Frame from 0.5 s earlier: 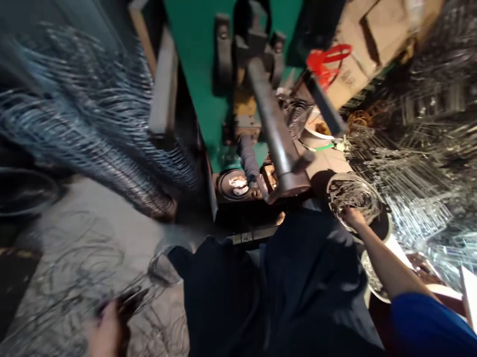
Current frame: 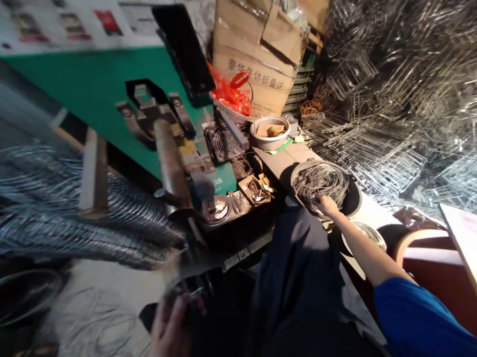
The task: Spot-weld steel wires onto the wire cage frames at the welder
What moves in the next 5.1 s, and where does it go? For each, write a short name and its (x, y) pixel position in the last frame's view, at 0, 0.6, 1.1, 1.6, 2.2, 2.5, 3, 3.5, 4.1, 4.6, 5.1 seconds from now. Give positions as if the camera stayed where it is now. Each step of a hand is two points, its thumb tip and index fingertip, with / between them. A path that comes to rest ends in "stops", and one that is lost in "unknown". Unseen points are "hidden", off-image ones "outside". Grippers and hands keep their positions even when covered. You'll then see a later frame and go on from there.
wire cage frame: (190, 283) (213, 282) (199, 277) (204, 259) (197, 245) (196, 242) (196, 240) (199, 236) (203, 237) (204, 244) (205, 253)
curved steel wire: hidden (299, 177) (232, 245) (222, 243) (217, 231) (216, 225) (216, 222) (216, 221) (237, 214) (243, 225) (244, 229)
left hand: (181, 299)/(180, 295) (221, 303)/(209, 301) (212, 295)/(197, 295) (218, 271)/(203, 276) (208, 252)/(197, 256) (206, 246)/(195, 250) (205, 241)/(195, 246) (205, 238)/(195, 243) (218, 239)/(201, 234) (218, 254)/(202, 246) (221, 265)/(203, 254)
right hand: (312, 203)/(314, 202) (302, 175)/(302, 184) (242, 233)/(261, 235) (226, 237)/(246, 236) (219, 224)/(238, 224) (218, 218)/(234, 219) (218, 215)/(234, 216) (214, 214)/(233, 214) (313, 205)/(314, 204) (305, 200)/(307, 199) (293, 180)/(292, 182)

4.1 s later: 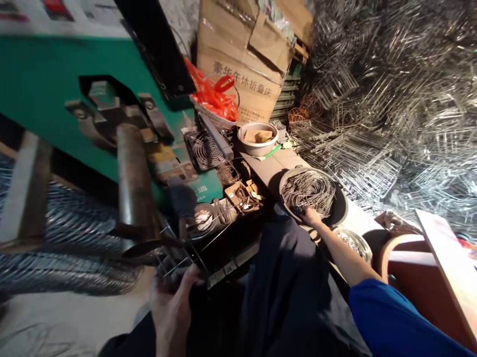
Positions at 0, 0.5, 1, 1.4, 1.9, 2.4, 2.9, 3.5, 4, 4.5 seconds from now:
wire cage frame: (177, 262) (178, 271) (179, 282) (176, 285) (178, 285) (177, 276) (179, 279) (177, 282) (190, 333) (187, 292)
curved steel wire: (220, 231) (227, 244) (228, 249) (219, 257) (213, 261) (211, 253) (208, 252) (210, 256) hidden hidden
curved steel wire: hidden hidden (280, 190) (219, 235) (209, 247) (208, 236) (209, 233) (214, 232) hidden hidden
left hand: (196, 264)/(176, 257) (195, 284)/(177, 274) (198, 298)/(177, 283) (192, 310)/(173, 296) (194, 302)/(177, 290) (191, 293)/(176, 280) (190, 286)/(176, 274) (187, 295)/(175, 280) outside/(178, 334) (200, 321)/(191, 317)
right hand: (302, 214)/(303, 212) (294, 209)/(296, 207) (282, 192)/(281, 193) (235, 222)/(245, 230) (220, 234)/(243, 231) (217, 225)/(240, 223) (218, 221)/(240, 219) (228, 218)/(242, 222) (246, 273)/(244, 266) (226, 234)/(240, 235)

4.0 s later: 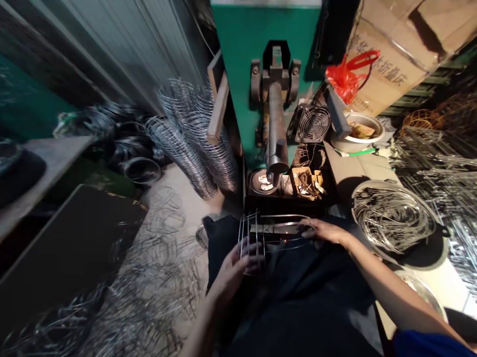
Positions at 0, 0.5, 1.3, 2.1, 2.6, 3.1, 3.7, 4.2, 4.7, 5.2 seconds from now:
wire cage frame: (255, 241) (266, 215) (266, 202) (267, 201) (267, 199) (266, 195) (268, 201) (285, 281) (287, 270) (287, 266)
left hand: (246, 252)/(249, 236) (271, 236)/(263, 232) (274, 218)/(263, 217) (275, 215)/(264, 209) (272, 210)/(262, 204) (271, 202)/(262, 197) (276, 207)/(265, 202) (259, 244)/(259, 229) (270, 211)/(273, 210) (265, 199)/(264, 202)
right hand: (302, 235)/(298, 230) (308, 195)/(314, 204) (299, 182)/(314, 188) (304, 181)/(314, 183) (299, 187)/(307, 194) (297, 181)/(305, 188) (314, 183)/(316, 183) (292, 224)/(292, 226) (299, 211)/(293, 205) (288, 197)/(286, 200)

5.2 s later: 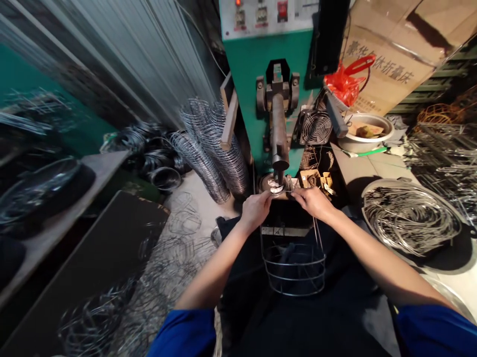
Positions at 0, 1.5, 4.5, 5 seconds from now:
wire cage frame: (293, 258) (295, 257) (238, 278) (250, 269)
left hand: (271, 197)/(271, 200) (270, 193)/(270, 197) (249, 249)/(250, 225) (249, 229)/(257, 225)

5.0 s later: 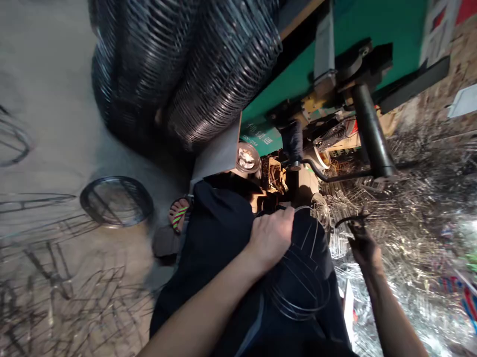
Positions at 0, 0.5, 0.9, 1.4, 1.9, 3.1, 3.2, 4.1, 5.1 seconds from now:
wire cage frame: (298, 273) (325, 254) (335, 270) (338, 274) (339, 275) (343, 275) (345, 273) (321, 283) (317, 261)
metal snips: hidden hidden (327, 251) (328, 250) (329, 259) (326, 237) hidden hidden hidden
left hand: (289, 219)/(292, 215) (317, 230)/(316, 222) (335, 251)/(332, 243) (338, 258)/(334, 249) (339, 268)/(338, 256) (339, 253)/(342, 243) (341, 250)/(342, 241) (316, 226)/(311, 219) (313, 195)/(309, 200)

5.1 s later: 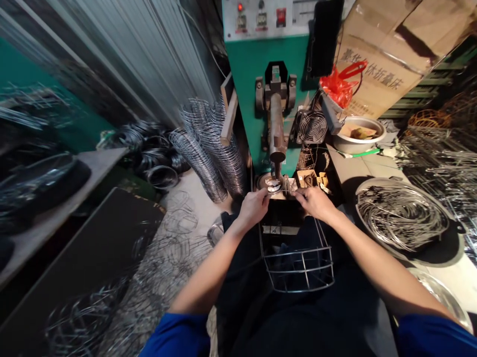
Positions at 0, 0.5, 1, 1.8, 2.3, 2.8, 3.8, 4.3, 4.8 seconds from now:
wire cage frame: (297, 258) (294, 247) (292, 243) (293, 241) (285, 246) (289, 229) (267, 206) (257, 201) (254, 191)
small metal piece: hidden hidden hidden hidden hidden hidden (298, 197) (280, 188) (277, 180)
left hand: (267, 197)/(268, 202) (267, 187)/(267, 188) (267, 184)/(267, 186) (266, 184)/(267, 187) (250, 237)/(257, 235) (286, 244)/(271, 226) (273, 225)/(247, 200) (262, 216)/(237, 197) (260, 208)/(239, 190)
right hand: (294, 194)/(293, 198) (292, 184)/(294, 192) (291, 182)/(293, 189) (291, 182)/(295, 191) (313, 203)/(306, 201) (417, 291)/(422, 301) (303, 200)/(295, 198) (285, 195)/(277, 194) (280, 187)/(274, 187)

